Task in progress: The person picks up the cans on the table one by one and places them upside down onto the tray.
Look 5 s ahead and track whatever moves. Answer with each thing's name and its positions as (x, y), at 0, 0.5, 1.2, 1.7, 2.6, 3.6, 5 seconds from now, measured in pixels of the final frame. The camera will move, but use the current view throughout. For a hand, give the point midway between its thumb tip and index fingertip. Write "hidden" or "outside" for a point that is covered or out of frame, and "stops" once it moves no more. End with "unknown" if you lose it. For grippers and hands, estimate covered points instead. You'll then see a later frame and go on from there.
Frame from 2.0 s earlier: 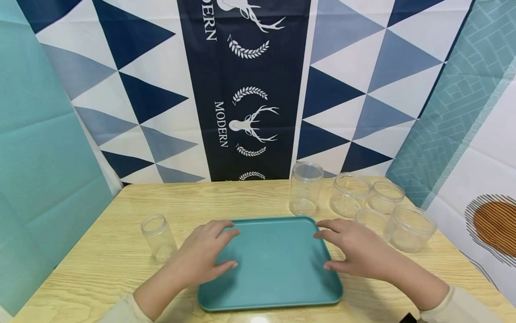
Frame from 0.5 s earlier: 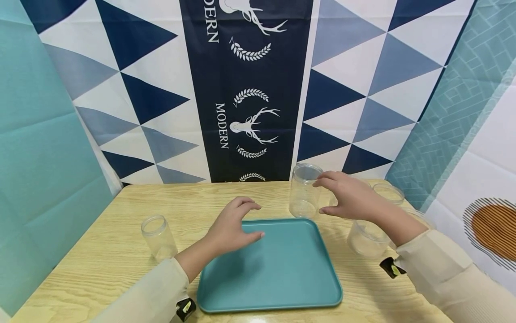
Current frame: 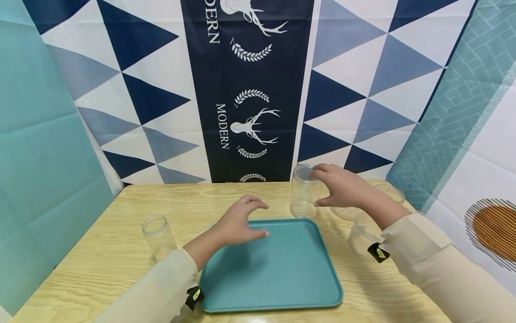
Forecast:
large tall clear plastic can: (306, 191) (306, 191) (306, 191) (305, 191) (300, 191) (305, 193) (284, 209)
left hand: (277, 220) (279, 214) (282, 209) (287, 209) (283, 206) (273, 197) (267, 192)
right hand: (320, 191) (315, 182) (310, 179) (307, 180) (308, 182) (322, 189) (311, 220)

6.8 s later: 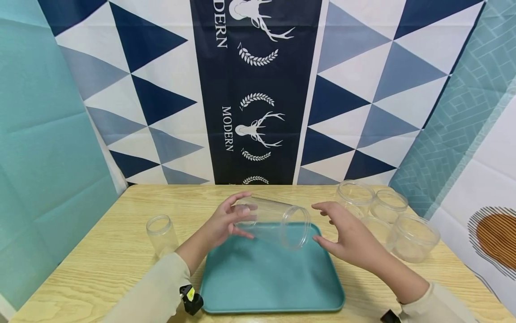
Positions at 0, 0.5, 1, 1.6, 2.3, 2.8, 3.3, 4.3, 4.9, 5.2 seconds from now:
large tall clear plastic can: (274, 222) (270, 228) (269, 236) (263, 242) (254, 242) (241, 237) (236, 230) (228, 221) stops
left hand: (259, 202) (259, 207) (264, 215) (265, 221) (257, 222) (247, 220) (244, 212) stops
right hand: (323, 222) (327, 231) (329, 238) (332, 243) stops

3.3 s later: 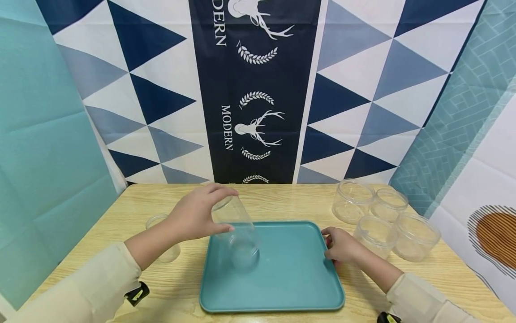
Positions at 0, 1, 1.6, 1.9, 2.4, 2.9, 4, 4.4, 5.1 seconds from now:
large tall clear plastic can: (235, 230) (228, 221) stops
left hand: (243, 212) (244, 212) (245, 214) (245, 215) (244, 215) (240, 216) (215, 217) (200, 220) (184, 219)
right hand: (334, 245) (333, 245) (333, 245) (333, 245) (334, 245) (335, 244) (308, 248) (291, 254) (270, 259)

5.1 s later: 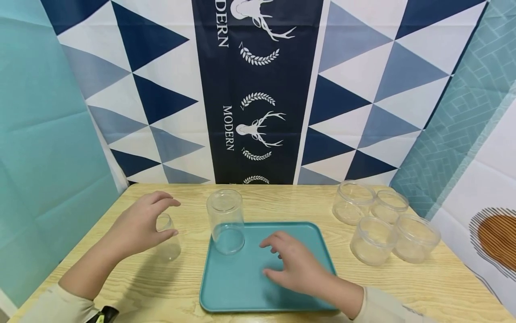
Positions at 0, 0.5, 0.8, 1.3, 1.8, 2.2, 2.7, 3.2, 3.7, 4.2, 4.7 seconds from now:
small slim clear plastic can: (164, 238) (164, 238) (164, 238) (166, 237) (166, 238) (168, 239) (171, 239) (173, 240) (181, 242) (198, 247) (214, 246)
left hand: (185, 218) (179, 223) (179, 226) (181, 228) (179, 231) (178, 230) (177, 231) (179, 233) (187, 239) (200, 248) (214, 249)
right hand: (270, 259) (258, 262) (253, 263) (247, 264) (247, 265) (250, 261) (253, 257) (258, 252) (263, 246) (267, 242) (271, 240)

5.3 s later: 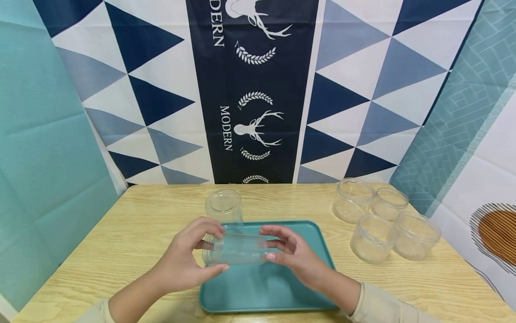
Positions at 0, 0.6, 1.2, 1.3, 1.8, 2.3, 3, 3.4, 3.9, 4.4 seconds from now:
small slim clear plastic can: (236, 249) (253, 247) (266, 242) (269, 240) (281, 230) (284, 223) (284, 214) (284, 212) (283, 209) (277, 211)
left hand: (233, 253) (250, 253) (252, 249) (250, 249) (244, 251) (234, 254) (221, 252) (218, 254) (216, 258) (215, 259)
right hand: (273, 240) (279, 237) (291, 231) (294, 229) (306, 217) (307, 209) (306, 199) (304, 197) (300, 195) (291, 197)

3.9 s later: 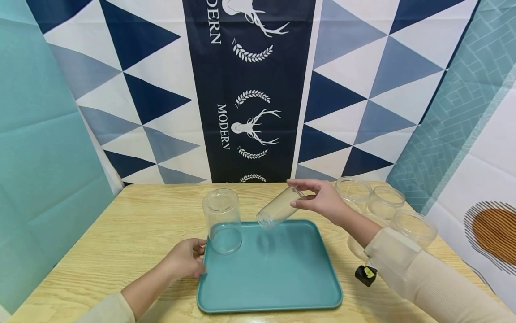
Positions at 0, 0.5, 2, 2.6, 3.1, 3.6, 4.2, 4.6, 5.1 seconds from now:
small slim clear plastic can: (281, 208) (274, 210) (258, 222) stops
left hand: (214, 257) (213, 258) (213, 258) (212, 257) (212, 256) (217, 255) (235, 258) (248, 261) (264, 260)
right hand: (297, 194) (288, 196) (257, 211) (256, 210) (260, 209) (269, 210) (290, 215) (303, 224) (321, 227)

